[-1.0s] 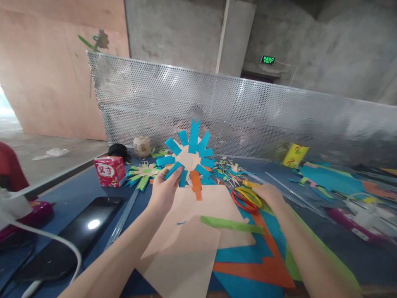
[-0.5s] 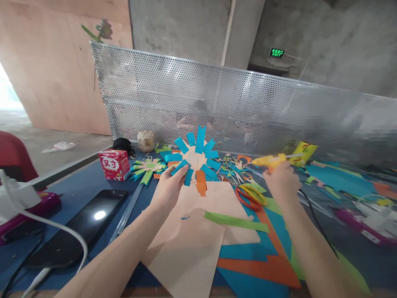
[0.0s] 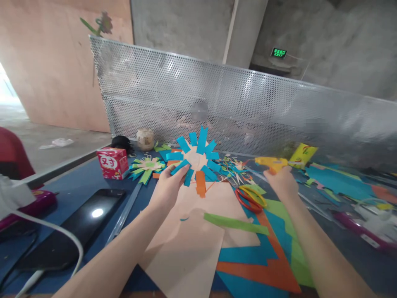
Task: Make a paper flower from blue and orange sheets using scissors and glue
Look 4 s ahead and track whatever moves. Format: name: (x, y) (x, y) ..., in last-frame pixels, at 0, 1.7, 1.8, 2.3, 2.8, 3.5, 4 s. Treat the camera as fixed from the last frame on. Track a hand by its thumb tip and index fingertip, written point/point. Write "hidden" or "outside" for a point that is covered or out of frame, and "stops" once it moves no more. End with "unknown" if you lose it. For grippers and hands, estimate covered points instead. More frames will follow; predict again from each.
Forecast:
blue paper flower with orange strip: (195, 158) (214, 174) (203, 161) (199, 166) (198, 168) stops
yellow hot glue gun: (272, 163) (260, 168) (256, 165) (243, 172) (233, 177) (229, 178) (229, 178)
left hand: (191, 165)/(186, 164) (204, 177)/(203, 175) (197, 169)/(194, 168) (195, 170)/(191, 169) (195, 172)/(191, 173) (193, 171)/(187, 173) (191, 170)/(186, 173)
right hand: (263, 174)/(275, 173) (250, 175)/(258, 165) (252, 173)/(261, 166) (239, 180)/(256, 168) (233, 183)/(244, 173) (233, 185)/(241, 176) (233, 186)/(241, 177)

